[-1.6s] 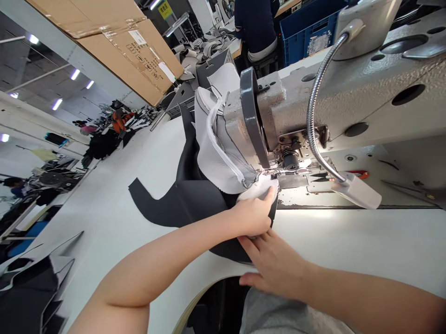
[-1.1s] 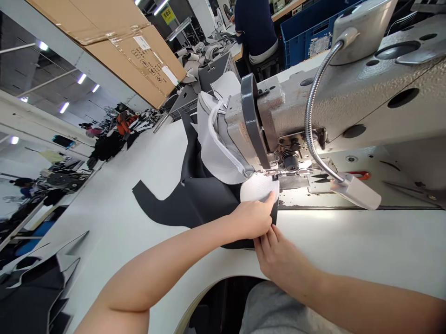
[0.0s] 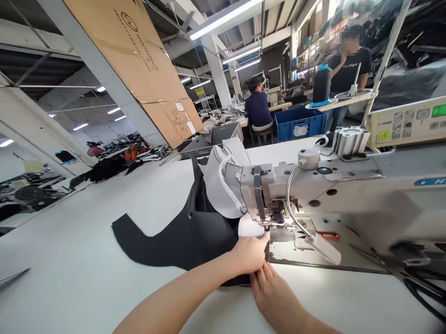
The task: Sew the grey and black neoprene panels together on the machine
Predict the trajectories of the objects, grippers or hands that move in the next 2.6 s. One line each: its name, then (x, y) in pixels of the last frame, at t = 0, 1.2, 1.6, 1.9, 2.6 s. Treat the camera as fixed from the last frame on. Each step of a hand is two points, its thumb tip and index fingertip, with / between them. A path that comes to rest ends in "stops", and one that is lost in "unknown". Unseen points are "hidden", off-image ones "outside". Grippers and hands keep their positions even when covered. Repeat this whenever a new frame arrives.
grey and black neoprene panels: (213, 213) (210, 211) (209, 214) (198, 220) (195, 225)
left hand: (259, 254)/(267, 232) (261, 242)/(265, 234) (243, 252)/(246, 233) (221, 270)/(227, 247) (209, 264)/(221, 259)
right hand: (256, 285)/(249, 268) (256, 277)/(247, 267) (240, 291)/(229, 278) (240, 298)/(227, 294) (285, 297)/(272, 296)

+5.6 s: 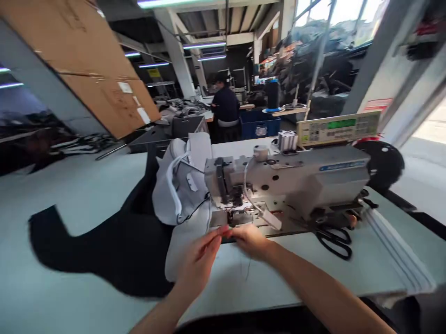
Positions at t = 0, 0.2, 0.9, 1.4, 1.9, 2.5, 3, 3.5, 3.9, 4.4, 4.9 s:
orange-handled thread snips: (258, 217) (258, 217) (258, 217) (258, 217) (258, 217) (258, 217) (261, 226) (228, 229) (227, 227) (229, 239) (232, 234)
left hand: (225, 234)/(228, 231) (222, 210)/(224, 213) (230, 199)/(225, 223) (228, 203)/(227, 226) (230, 210)/(227, 223) (233, 235)/(235, 236) (224, 230)/(228, 231) (223, 225)/(224, 230) (225, 224)/(225, 229) (221, 212)/(221, 215) (221, 213)/(222, 216)
right hand: (235, 238)/(225, 240) (237, 242)/(225, 246) (234, 253)/(227, 262) (232, 255)/(226, 263) (230, 246)/(230, 255) (279, 232)/(274, 223) (268, 235)/(274, 240) (231, 227)/(231, 235) (227, 226)/(230, 233) (232, 243)/(231, 241) (236, 237)/(232, 233)

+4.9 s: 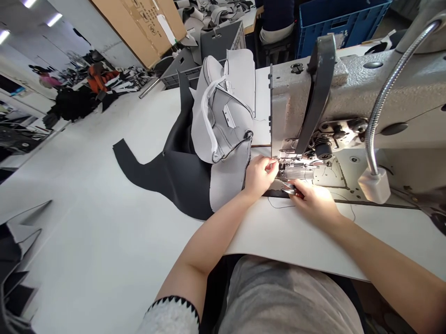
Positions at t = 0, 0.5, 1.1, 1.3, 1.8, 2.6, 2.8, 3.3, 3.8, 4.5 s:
orange-handled thread snips: (291, 190) (288, 188) (293, 193) (293, 191) (292, 192) (302, 182) (302, 184) (294, 189) stops
left hand: (275, 163)/(276, 167) (278, 163)/(278, 164) (286, 185)/(296, 181) (280, 175)/(284, 177) (277, 166)/(279, 173) (287, 177)/(288, 179) (277, 170)/(279, 174) (279, 172)/(282, 175) (276, 168)/(279, 172) (271, 167)/(275, 172)
right hand: (293, 193)/(287, 187) (295, 186)/(280, 166) (308, 197)/(286, 186) (308, 195)/(286, 183) (303, 194)/(286, 185) (296, 180)/(295, 183) (296, 181)/(296, 183) (298, 190)/(290, 187) stops

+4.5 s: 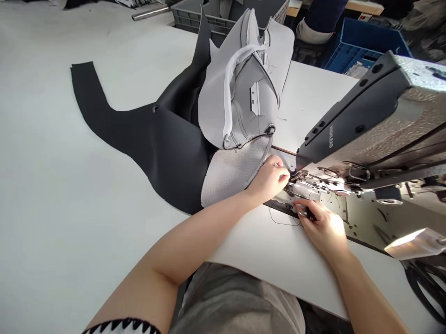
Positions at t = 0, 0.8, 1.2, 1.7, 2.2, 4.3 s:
left hand: (282, 176)/(285, 183) (283, 176)/(285, 182) (283, 176)/(285, 182) (283, 176)/(286, 182) (284, 176)/(287, 182) (295, 180)/(295, 172)

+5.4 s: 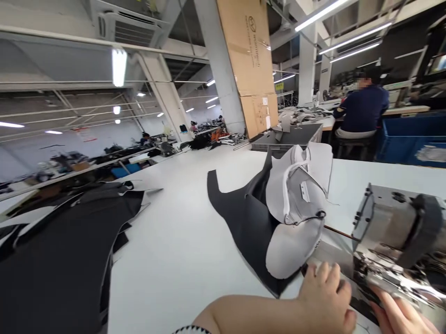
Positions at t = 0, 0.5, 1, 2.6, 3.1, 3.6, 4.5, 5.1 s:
grey and black neoprene panels: (270, 212) (270, 212) (270, 212) (270, 212) (272, 211) (261, 205) (255, 221) (265, 227)
orange-handled thread snips: hidden hidden (373, 309) outside stops
left hand: (358, 317)/(345, 284) (360, 315)/(344, 291) (345, 295)/(341, 268) (354, 315)/(359, 296) (328, 249)/(322, 220) (302, 249)/(308, 237) (288, 268)/(308, 269) (320, 277)/(331, 283)

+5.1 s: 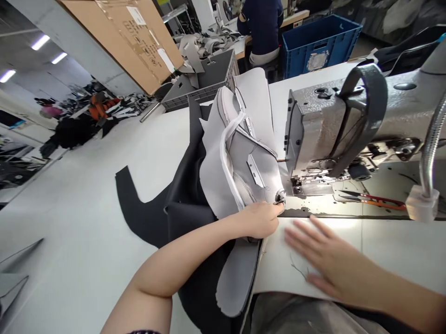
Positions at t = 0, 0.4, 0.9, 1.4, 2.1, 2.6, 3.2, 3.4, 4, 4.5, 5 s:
grey and black neoprene panels: (213, 199) (218, 200) (221, 196) (224, 195) (225, 199) (226, 199) stops
left hand: (274, 216)/(282, 213) (280, 205)/(274, 209) (279, 192)/(283, 190) (283, 183)/(284, 181) (290, 189)/(287, 188) (288, 189)/(288, 183) (291, 184)/(304, 175) (293, 183)/(308, 173) (291, 181)/(303, 174) stops
right hand: (304, 268)/(285, 242) (295, 216)/(283, 207) (291, 216)/(281, 209) (305, 219)/(299, 219) (305, 215)/(288, 198) (306, 213)/(292, 201) (317, 210)/(300, 200) (316, 210)/(298, 199) (318, 209)/(300, 198) (319, 216)/(300, 204) (324, 219)/(303, 207)

